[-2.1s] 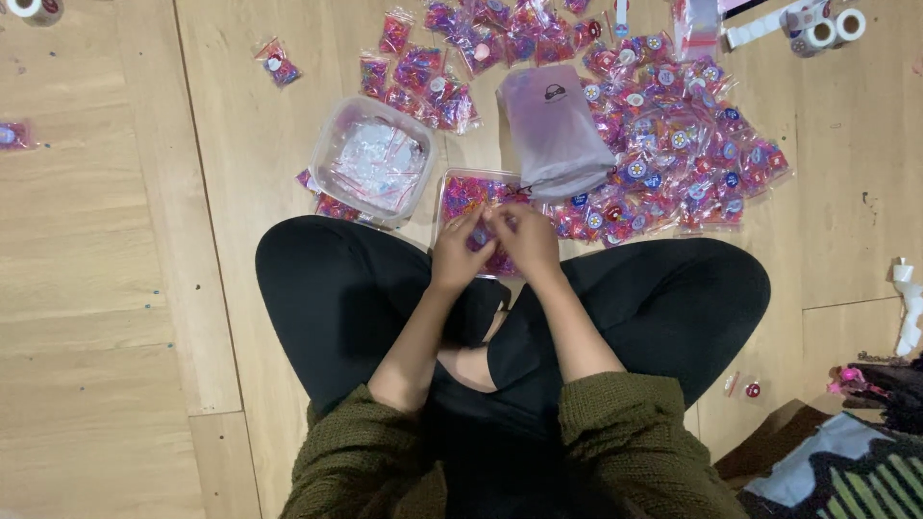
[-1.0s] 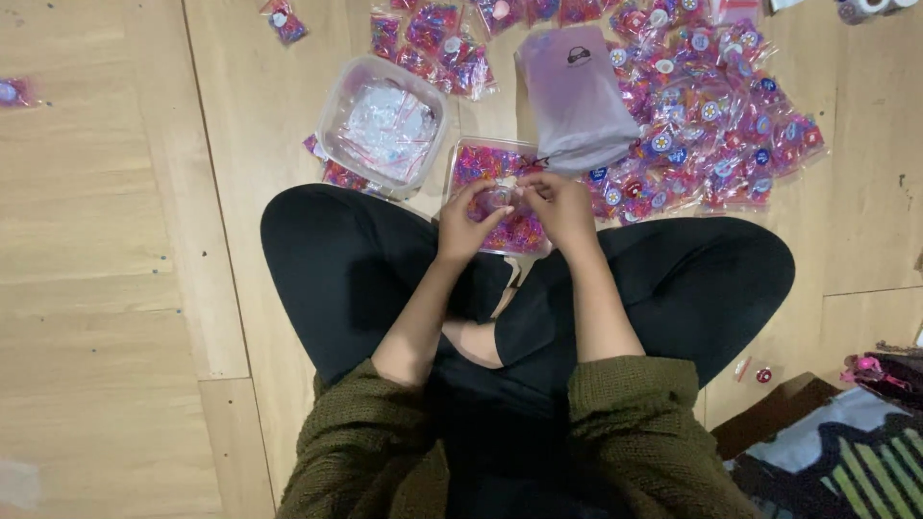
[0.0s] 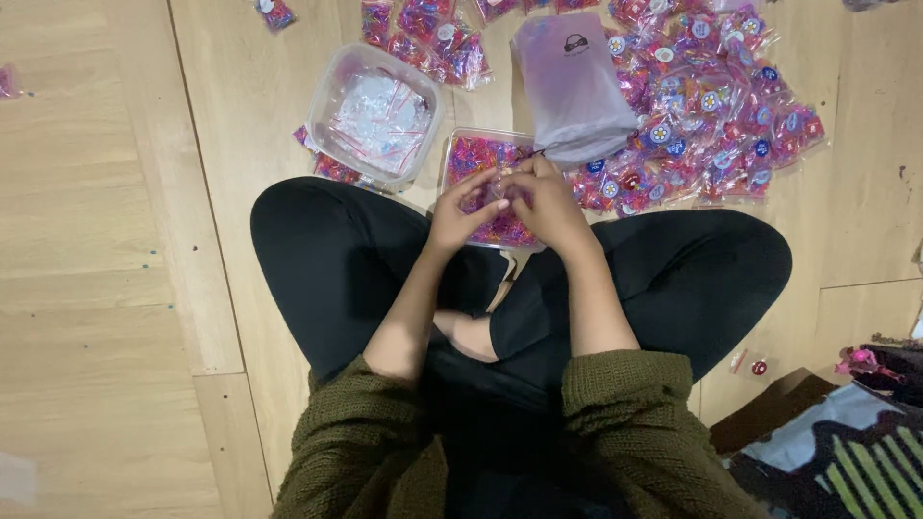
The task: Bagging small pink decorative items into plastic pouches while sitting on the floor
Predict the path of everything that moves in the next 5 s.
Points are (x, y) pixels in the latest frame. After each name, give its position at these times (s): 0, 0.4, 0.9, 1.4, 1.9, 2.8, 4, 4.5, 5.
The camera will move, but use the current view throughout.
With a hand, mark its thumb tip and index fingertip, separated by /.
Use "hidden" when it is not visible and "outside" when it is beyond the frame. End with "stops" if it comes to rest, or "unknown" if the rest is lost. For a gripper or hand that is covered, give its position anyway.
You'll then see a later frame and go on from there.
left hand: (509, 207)/(498, 169) (490, 186)/(499, 176) (503, 208)/(500, 176) (494, 200)/(494, 181) (490, 199)/(491, 182) (501, 215)/(493, 177) (500, 201)/(485, 173) stops
right hand: (515, 201)/(502, 190) (506, 194)/(505, 187) (502, 191)/(517, 174) (511, 177)/(518, 163) (503, 183)/(514, 163) (491, 182)/(501, 177) (510, 196)/(517, 191) (512, 211)/(513, 216) (519, 193)/(515, 184)

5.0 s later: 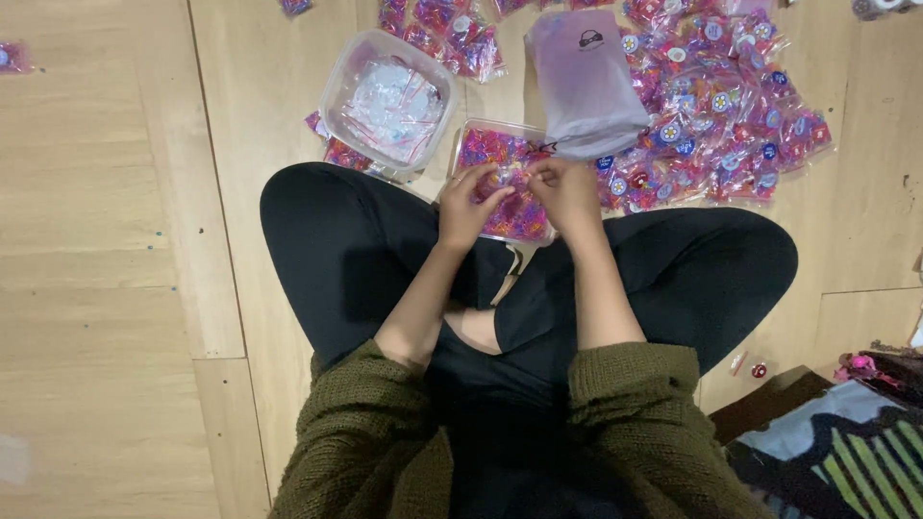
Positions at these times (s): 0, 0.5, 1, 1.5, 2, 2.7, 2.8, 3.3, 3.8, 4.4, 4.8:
small clear pouch of colorful bands: (506, 179) (505, 179) (509, 180) (510, 180) (505, 180) (500, 182) (501, 182) (501, 184) (696, 166) hidden hidden
left hand: (511, 192)/(497, 169) (513, 198)/(505, 167) (514, 201)/(507, 167) (508, 183)/(508, 163) (507, 190)/(505, 162) (508, 189)/(506, 168) (509, 188)/(507, 168) (507, 193)/(503, 167) (425, 154)/(424, 133) (416, 108)/(416, 82) (424, 121)/(421, 109)
right hand: (530, 183)/(525, 174) (523, 188)/(516, 178) (520, 180)/(512, 163) (514, 192)/(506, 177) (523, 172)/(523, 167) (518, 170)/(519, 165) (517, 169)/(518, 165) (525, 179)/(524, 171) (706, 143)/(715, 155) (670, 107)/(674, 101) (656, 104)/(662, 89)

